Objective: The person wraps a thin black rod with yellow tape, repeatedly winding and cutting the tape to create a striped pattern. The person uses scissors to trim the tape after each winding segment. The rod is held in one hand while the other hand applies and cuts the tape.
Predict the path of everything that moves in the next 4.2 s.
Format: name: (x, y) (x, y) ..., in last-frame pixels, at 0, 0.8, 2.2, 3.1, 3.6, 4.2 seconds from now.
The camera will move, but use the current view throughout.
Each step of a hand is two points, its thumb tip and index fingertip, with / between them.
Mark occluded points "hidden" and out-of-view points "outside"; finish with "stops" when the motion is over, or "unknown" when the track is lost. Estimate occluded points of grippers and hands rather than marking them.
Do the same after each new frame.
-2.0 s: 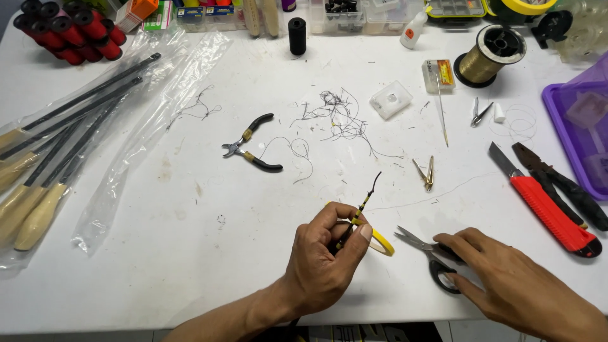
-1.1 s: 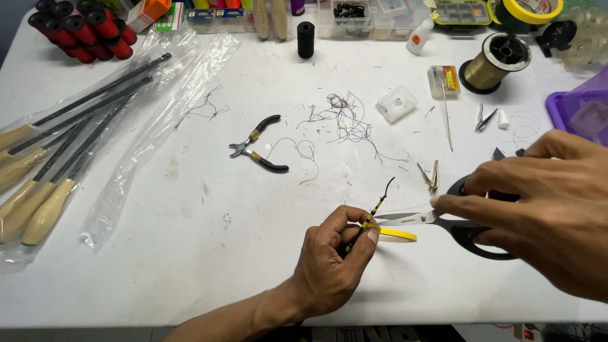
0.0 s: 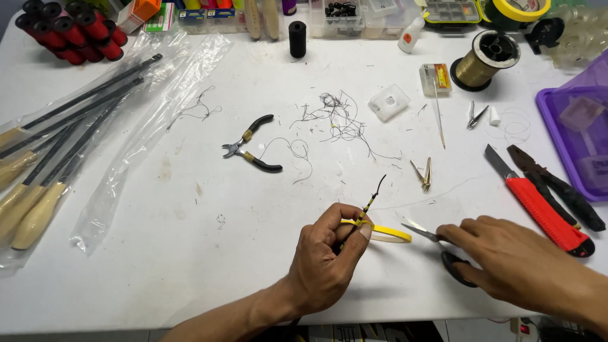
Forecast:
thin black rod with yellow stripes: (361, 216) (363, 222) (389, 225) (414, 205) (419, 207) (397, 226)
yellow tape roll: (379, 232) (419, 204) (432, 187) stops
black-handled scissors: (439, 239) (422, 241) stops
left hand: (368, 227)/(367, 231) (362, 238)/(359, 211) (375, 244)/(371, 194) (392, 240)/(381, 249) (386, 248)/(383, 253) (382, 248)/(381, 249)
right hand: (454, 269)/(440, 238) (429, 244)/(425, 236) (388, 233)/(371, 237) (444, 176)/(432, 178) (443, 188)/(432, 170) (403, 226)/(396, 227)

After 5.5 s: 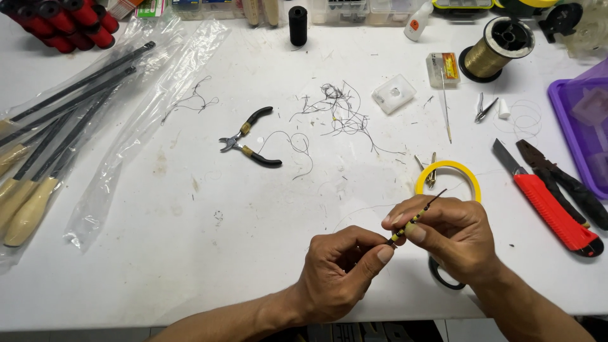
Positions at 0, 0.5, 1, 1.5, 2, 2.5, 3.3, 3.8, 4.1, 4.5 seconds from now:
thin black rod with yellow stripes: (404, 230) (403, 232) (410, 216) (402, 213) (385, 211) (385, 211) (381, 205) (386, 203) stops
yellow tape roll: (448, 188) (448, 188) (448, 188) (448, 188) (447, 191) (473, 155) (408, 217) (402, 221) stops
left hand: (387, 251)/(392, 252) (390, 253)/(391, 254) (385, 249)/(395, 227) (386, 244)/(391, 223) (368, 240)/(373, 233) (370, 236)/(375, 227) (368, 231)/(372, 207) stops
right hand: (411, 229)/(400, 226) (406, 231)/(406, 234) (422, 206)/(415, 207) (410, 208)/(406, 208) (412, 212)/(437, 214) (463, 186)/(475, 183) (445, 251)/(432, 238) (442, 242)/(425, 234) stops

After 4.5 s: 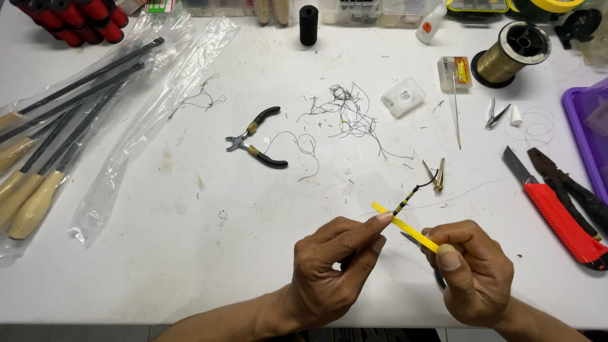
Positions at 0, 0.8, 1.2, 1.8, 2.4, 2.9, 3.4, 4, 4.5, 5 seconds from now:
thin black rod with yellow stripes: (395, 212) (397, 213) (412, 227) (400, 222) (386, 212) (368, 213) (370, 224) (378, 227) (384, 228) (372, 225)
yellow tape roll: (411, 231) (417, 220) (417, 221) (419, 215) (409, 222) (382, 245) (392, 252) (390, 251) (401, 258) (385, 243)
black-handled scissors: (420, 245) (420, 245) (420, 245) (420, 245) (420, 245) (420, 245) (466, 240) (447, 232) (429, 236) (462, 241)
left hand: (378, 239)/(385, 216) (375, 241)/(386, 215) (381, 250)/(400, 226) (383, 238)/(390, 240) (383, 219)/(379, 241) (378, 224)/(374, 230) (380, 236)/(377, 239) (386, 240)/(381, 242) (389, 242)/(383, 243) (384, 236)/(379, 240)
right hand: (449, 251)/(431, 241) (433, 241)/(422, 234) (412, 228)/(442, 257) (410, 225)/(438, 249) (411, 231)/(410, 247) (444, 252)/(440, 231) (499, 267)/(476, 221) (509, 240)/(461, 202) (478, 208)/(479, 227) (479, 271)/(475, 245)

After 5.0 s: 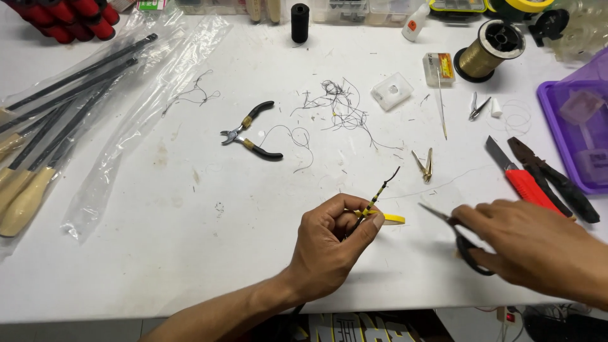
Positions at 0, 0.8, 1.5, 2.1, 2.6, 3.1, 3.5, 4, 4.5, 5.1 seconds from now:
thin black rod with yellow stripes: (368, 208) (366, 207) (385, 204) (393, 210) (400, 195) (416, 194) (405, 208) (402, 212) stops
yellow tape roll: (382, 219) (435, 216) (475, 218) stops
black-handled scissors: (451, 221) (444, 261) stops
left hand: (379, 218)/(375, 223) (362, 226)/(360, 185) (376, 226)/(367, 180) (370, 209)/(384, 212) (382, 228)/(373, 240) (393, 234)/(391, 236) (387, 234)/(393, 232) stops
right hand: (467, 254)/(463, 230) (434, 263)/(436, 244) (394, 209)/(368, 207) (407, 191)/(417, 206) (428, 157)/(429, 164) (443, 173)/(422, 176) (404, 211)/(394, 208) (401, 216)/(386, 216) (403, 216)/(386, 220) (396, 218)/(390, 219)

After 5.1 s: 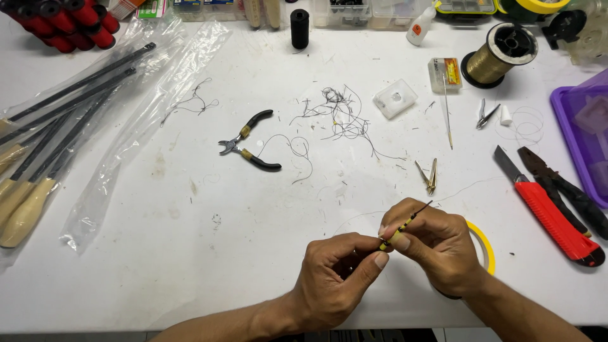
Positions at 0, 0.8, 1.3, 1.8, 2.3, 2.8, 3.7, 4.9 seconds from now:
thin black rod with yellow stripes: (398, 232) (398, 232) (397, 232) (403, 239) (398, 234) (396, 234) (405, 224) (426, 203)
left hand: (383, 256)/(390, 251) (383, 257)/(389, 254) (379, 254)/(389, 251) (387, 263)/(397, 255) (383, 256)/(386, 256) (382, 255)/(387, 250) (353, 232)/(375, 246) (389, 250)/(388, 245)
right hand: (394, 238)/(386, 238) (395, 238)/(386, 235) (400, 240)/(384, 228) (399, 245)/(393, 241) (395, 238)/(385, 234) (395, 240)/(391, 239) (440, 195)/(436, 191) (475, 159)/(473, 157)

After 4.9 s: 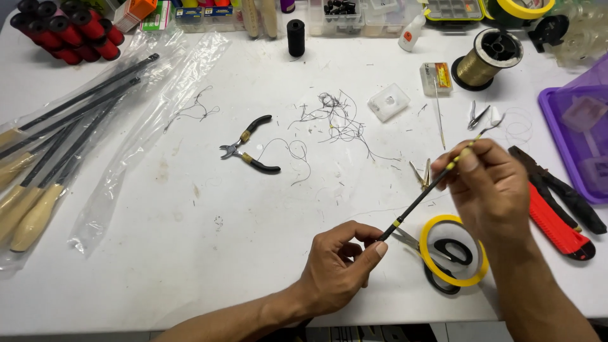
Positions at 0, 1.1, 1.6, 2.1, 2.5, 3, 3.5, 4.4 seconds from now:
thin black rod with yellow stripes: (418, 200) (386, 206) (378, 204) (369, 200) (368, 201) (370, 201) (375, 201) (383, 211)
yellow tape roll: (454, 251) (454, 251) (458, 244) (409, 222) (402, 228) (405, 227) (404, 215) (406, 208)
left hand: (384, 245)/(384, 242) (371, 235)/(374, 233) (363, 233)/(368, 223) (357, 227)/(360, 210) (357, 229)/(356, 204) (357, 229)/(358, 208) (357, 233)/(363, 209) (373, 243)/(366, 231)
right hand: (463, 158)/(461, 156) (424, 214)/(418, 195) (448, 278)/(459, 269) (435, 248)/(430, 242) (417, 244)/(412, 242) (420, 241)/(416, 236) (412, 228)/(410, 231) (401, 226)/(406, 238)

